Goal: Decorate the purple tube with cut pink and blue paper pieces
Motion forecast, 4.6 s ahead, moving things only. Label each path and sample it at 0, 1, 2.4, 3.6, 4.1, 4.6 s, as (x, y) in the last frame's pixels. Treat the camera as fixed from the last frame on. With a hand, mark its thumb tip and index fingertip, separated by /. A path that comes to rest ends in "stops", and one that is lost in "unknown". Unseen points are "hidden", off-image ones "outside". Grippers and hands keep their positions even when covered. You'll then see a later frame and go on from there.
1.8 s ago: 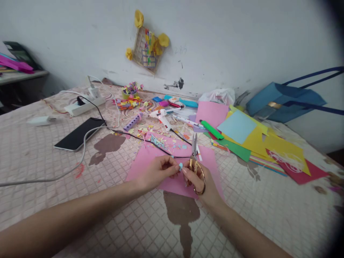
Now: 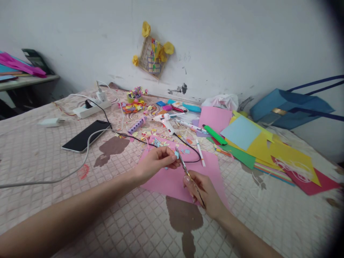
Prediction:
gold-handled scissors: (188, 173) (191, 169) (196, 165) (186, 175) stops
small light-blue paper piece: (176, 154) (186, 181) (183, 171) (176, 152) stops
left hand: (178, 157)/(175, 160) (180, 180)/(189, 181) (185, 174)/(181, 177) (177, 156)/(175, 159) stops
right hand: (182, 178)/(188, 188) (187, 177)/(190, 180) (187, 171)/(188, 178) (182, 179)/(186, 190) stops

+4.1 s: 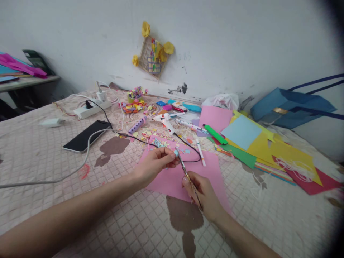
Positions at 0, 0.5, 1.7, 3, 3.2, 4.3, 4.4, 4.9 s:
gold-handled scissors: (187, 175) (186, 174) (187, 175) (197, 163) (197, 164) (196, 164) (194, 166) (186, 174)
small light-blue paper piece: (176, 152) (176, 152) (176, 151) (185, 172) (185, 174) (183, 171) (181, 166) (177, 157)
left hand: (177, 156)/(176, 158) (177, 156)/(175, 159) (176, 154)/(174, 157) (187, 173)/(183, 177) (188, 178)/(183, 181) (185, 171)/(181, 174) (183, 166)/(180, 170) (176, 157)/(176, 161)
right hand: (181, 180)/(185, 189) (182, 179)/(185, 189) (182, 178)/(187, 189) (188, 172)/(188, 176) (188, 173)/(189, 179) (187, 171)/(188, 178) (189, 170)/(188, 180) (182, 179)/(184, 189)

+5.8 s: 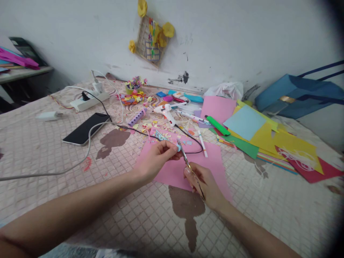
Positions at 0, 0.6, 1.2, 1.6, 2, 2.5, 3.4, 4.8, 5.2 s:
gold-handled scissors: (189, 166) (189, 165) (197, 154) (195, 158) (197, 156) (197, 156) (188, 165) stops
small light-blue paper piece: (179, 148) (179, 148) (186, 167) (185, 168) (186, 163) (185, 162) (177, 143) stops
left hand: (178, 148)/(177, 151) (178, 148)/(177, 151) (188, 168)/(185, 170) (184, 168)/(186, 167) (187, 164)/(183, 165) (187, 163)/(183, 166) (177, 145)/(176, 148) stops
right hand: (184, 170)/(187, 179) (184, 170)/(189, 180) (190, 163)/(189, 166) (189, 167)/(189, 169) (189, 164)/(190, 168) (189, 165)/(190, 168) (185, 168)/(186, 178) (185, 169)/(190, 179) (184, 169)/(191, 179)

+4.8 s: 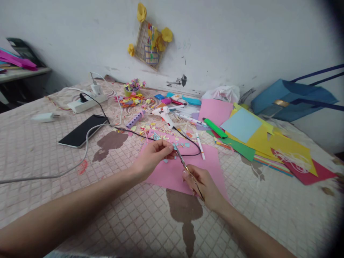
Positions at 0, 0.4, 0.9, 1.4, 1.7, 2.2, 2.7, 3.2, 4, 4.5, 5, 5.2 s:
gold-handled scissors: (187, 168) (186, 168) (186, 169) (187, 169) (186, 169) (186, 169) (187, 169) (186, 171) (187, 174) stops
small light-blue paper piece: (175, 147) (175, 148) (175, 149) (175, 148) (175, 147) (175, 147) (174, 148) (170, 150) (167, 155) (165, 158) stops
left hand: (174, 147)/(173, 151) (175, 147)/(172, 150) (175, 147)/(173, 151) (175, 149)/(172, 150) (175, 148)/(173, 150) (175, 148)/(173, 150) (174, 148)/(171, 150) (171, 150)/(168, 151) (166, 157)/(165, 157) (165, 160)/(166, 159) stops
right hand: (182, 172)/(188, 182) (182, 171)/(188, 182) (181, 173)/(191, 182) (182, 172)/(188, 183) (182, 172)/(188, 183) (182, 172)/(188, 183) (182, 173)/(189, 183) (181, 175)/(191, 185) (187, 178)/(191, 192) (186, 180)/(195, 190) stops

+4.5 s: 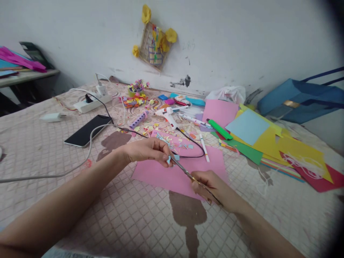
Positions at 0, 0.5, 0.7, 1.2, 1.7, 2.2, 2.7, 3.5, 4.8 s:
gold-handled scissors: (192, 178) (192, 178) (192, 179) (192, 178) (196, 164) (198, 160) (197, 161) (191, 170) (190, 172)
small light-blue paper piece: (169, 160) (168, 160) (168, 161) (168, 161) (180, 157) (187, 166) (186, 169) (180, 149) (178, 149)
left hand: (168, 161)/(169, 161) (168, 162)/(167, 162) (169, 162)/(168, 162) (168, 162)/(167, 162) (179, 158)/(177, 159) (187, 166)/(185, 169) (188, 172)/(186, 171) (179, 151)/(179, 156) (178, 151)/(177, 155)
right hand: (190, 183)/(199, 194) (191, 183)/(200, 195) (191, 184)/(202, 195) (190, 185)/(202, 195) (194, 167)/(191, 178) (189, 171)/(188, 170) (190, 172)/(189, 173) (188, 175)/(191, 186) (185, 176)/(190, 186)

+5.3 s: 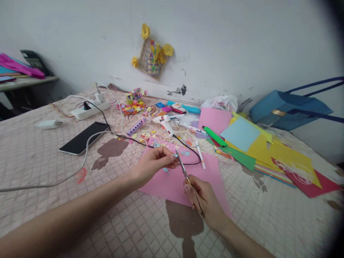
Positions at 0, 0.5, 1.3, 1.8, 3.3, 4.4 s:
left hand: (176, 156)/(172, 159) (174, 159)/(171, 160) (173, 160)/(169, 160) (172, 160)/(169, 161) (175, 157)/(171, 160) (169, 162)/(167, 163)
right hand: (183, 184)/(188, 194) (188, 183)/(190, 196) (187, 185)/(195, 197) (187, 185)/(194, 197) (188, 183)/(191, 195) (189, 187)/(198, 197)

